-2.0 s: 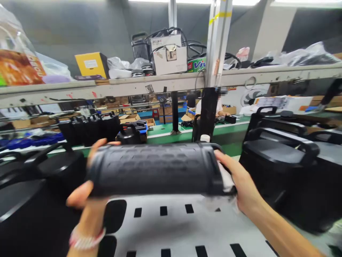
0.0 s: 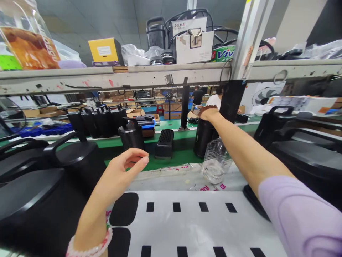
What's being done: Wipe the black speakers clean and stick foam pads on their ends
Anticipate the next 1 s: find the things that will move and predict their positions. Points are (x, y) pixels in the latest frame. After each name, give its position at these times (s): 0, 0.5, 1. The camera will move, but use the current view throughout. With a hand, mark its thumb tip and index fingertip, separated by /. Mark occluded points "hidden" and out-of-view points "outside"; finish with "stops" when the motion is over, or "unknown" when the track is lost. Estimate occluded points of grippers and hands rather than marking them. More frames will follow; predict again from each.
black speaker with handle: (204, 137) (180, 126) hidden
white wiping cloth: (182, 115) (193, 93) (191, 177)
left hand: (149, 158)/(147, 157) (165, 149)/(180, 155) unknown
right hand: (191, 110)/(193, 106) (191, 93)/(192, 103) (188, 177)/(189, 180)

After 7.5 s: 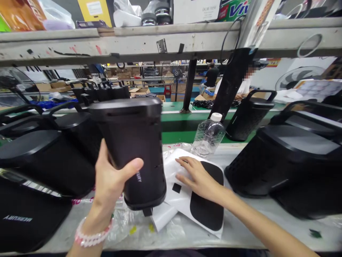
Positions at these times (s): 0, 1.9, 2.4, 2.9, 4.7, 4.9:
black speaker with handle: (136, 153) (107, 158) (114, 157) (127, 155) (156, 151) (147, 153)
white backing sheet with black pads: (190, 191) (142, 201) stops
black foam pad: (207, 207) (161, 207) (162, 207) (159, 208) (179, 152) (172, 156)
left hand: (136, 154)/(119, 135) (127, 177)/(95, 167) (127, 165)/(72, 136) (141, 171)/(84, 137) (166, 174)/(147, 126) (165, 183)/(136, 127)
right hand: (178, 175)/(175, 160) (156, 180)/(154, 179) (156, 192)/(155, 191) (157, 187)/(158, 190) (196, 137)/(196, 136) (185, 141)/(186, 141)

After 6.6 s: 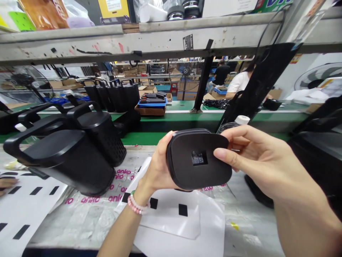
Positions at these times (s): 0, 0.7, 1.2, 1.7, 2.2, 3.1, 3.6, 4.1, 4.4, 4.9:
black speaker with handle: (187, 158) (190, 159) (192, 160) (181, 162) (142, 139) (166, 180) (172, 178) (159, 176) (169, 173) (171, 177)
white wiping cloth: (193, 165) (193, 165) (193, 165) (193, 165) (193, 165) (192, 151) hidden (192, 211) (211, 194) (223, 190)
black foam pad: (200, 160) (200, 160) (199, 161) (188, 161) (126, 129) hidden hidden hidden hidden hidden
right hand: (213, 152)/(220, 144) (213, 150)/(216, 146) (207, 152)/(209, 145) (197, 155)/(209, 108) (197, 204)/(197, 190) (188, 144)/(187, 144) (260, 114)/(261, 107) (198, 202)/(183, 188) (209, 201)/(206, 175) (236, 193)/(218, 170)

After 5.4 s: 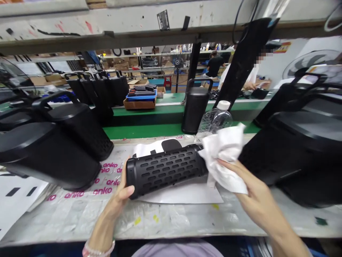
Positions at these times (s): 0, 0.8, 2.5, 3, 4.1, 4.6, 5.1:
black speaker with handle: (166, 170) (157, 177) (174, 181) (174, 181) (174, 181) (174, 181) (174, 176)
white wiping cloth: (224, 157) (239, 207) (229, 208) (240, 205) (248, 182) (266, 199) (238, 185)
clear plastic bottle with white cap: (215, 121) (215, 121) (215, 121) (216, 126) (211, 127) (236, 126) (234, 132)
left hand: (132, 182)/(131, 161) (132, 183)/(124, 161) (254, 251)/(252, 222) (231, 136)/(208, 114) (206, 131)/(239, 131) (246, 143)/(228, 118) (182, 193)/(189, 152)
right hand: (227, 179)/(216, 161) (251, 198)/(246, 179) unknown

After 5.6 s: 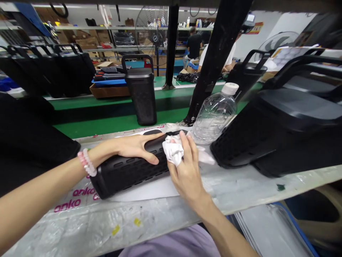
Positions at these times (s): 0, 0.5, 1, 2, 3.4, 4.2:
white wiping cloth: (174, 149) (176, 154) (178, 154) (178, 162) (178, 157) (207, 183)
right hand: (175, 163)/(170, 144) (174, 158)/(170, 141) (176, 163)/(172, 146) (176, 162)/(173, 143) (175, 161)/(172, 144) (218, 169)/(211, 168)

